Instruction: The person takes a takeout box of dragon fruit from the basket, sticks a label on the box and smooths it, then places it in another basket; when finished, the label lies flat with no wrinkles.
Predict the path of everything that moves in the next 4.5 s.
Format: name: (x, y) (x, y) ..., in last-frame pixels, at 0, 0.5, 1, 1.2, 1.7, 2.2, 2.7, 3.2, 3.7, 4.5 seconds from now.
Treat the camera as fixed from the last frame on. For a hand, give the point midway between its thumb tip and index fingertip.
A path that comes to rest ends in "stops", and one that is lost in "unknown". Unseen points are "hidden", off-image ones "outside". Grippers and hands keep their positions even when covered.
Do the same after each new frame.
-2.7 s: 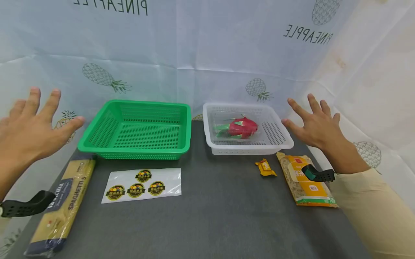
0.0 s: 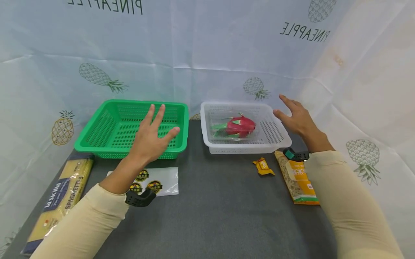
right hand: (280, 101) (277, 104) (277, 106) (276, 106) (273, 107) (268, 109) (265, 111) (258, 114) (254, 116) (247, 118)

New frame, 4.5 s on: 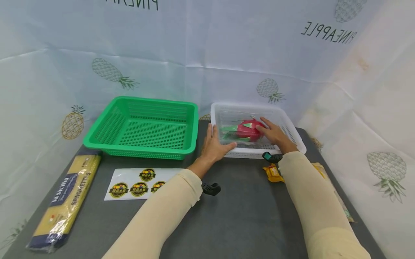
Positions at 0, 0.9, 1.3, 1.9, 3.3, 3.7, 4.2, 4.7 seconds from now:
clear plastic box of dragon fruit: (243, 129) (243, 128) (245, 127) (245, 126) (268, 125) (271, 126) (275, 129) (276, 135)
left hand: (225, 133) (225, 132) (225, 133) (225, 133) (225, 134) (226, 133) (227, 129) (233, 127)
right hand: (260, 121) (263, 120) (268, 116) (269, 118) (297, 116) (301, 117) (307, 119) (309, 123)

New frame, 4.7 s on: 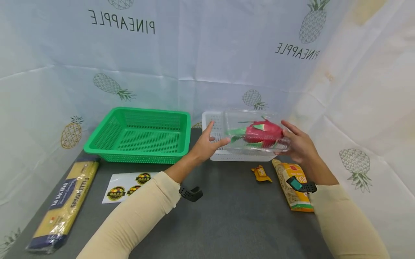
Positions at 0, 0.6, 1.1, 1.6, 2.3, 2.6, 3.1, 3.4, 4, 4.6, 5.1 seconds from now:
clear plastic box of dragon fruit: (256, 132) (247, 142) (242, 151) (236, 164) (229, 179) (228, 183) (225, 187) (223, 189) stops
left hand: (220, 128) (221, 133) (215, 142) (207, 154) (201, 173) (199, 177) (197, 181) (196, 183) stops
right hand: (284, 124) (278, 134) (270, 148) (263, 159) (256, 176) (253, 179) (250, 183) (248, 185) (248, 185) (250, 176) (248, 167)

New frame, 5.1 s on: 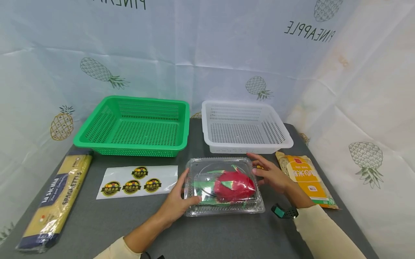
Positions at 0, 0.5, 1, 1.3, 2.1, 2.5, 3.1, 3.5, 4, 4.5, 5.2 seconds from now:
left hand: (194, 183) (194, 184) (194, 185) (194, 185) (192, 183) (181, 177) (159, 167) (143, 161) (130, 161) (128, 168) (130, 171)
right hand: (251, 163) (244, 158) (239, 159) (237, 160) stops

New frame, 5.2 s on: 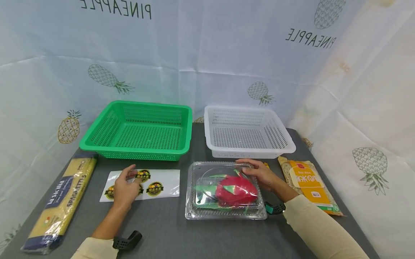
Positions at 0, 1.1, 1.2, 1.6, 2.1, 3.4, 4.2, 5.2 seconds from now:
round black and gold label sticker: (143, 176) (144, 177) (144, 177) (142, 178) (142, 175) (177, 172) (205, 176) (225, 182)
left hand: (133, 174) (137, 174) (138, 174) (140, 176) (140, 173) (175, 167) (204, 172) (227, 179)

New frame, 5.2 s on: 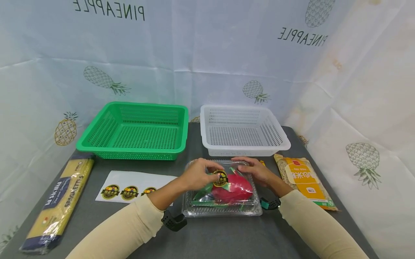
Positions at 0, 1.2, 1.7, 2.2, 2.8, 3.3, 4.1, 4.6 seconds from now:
left hand: (222, 176) (225, 177) (224, 177) (220, 169) (220, 167) (223, 172) (216, 174) (214, 172)

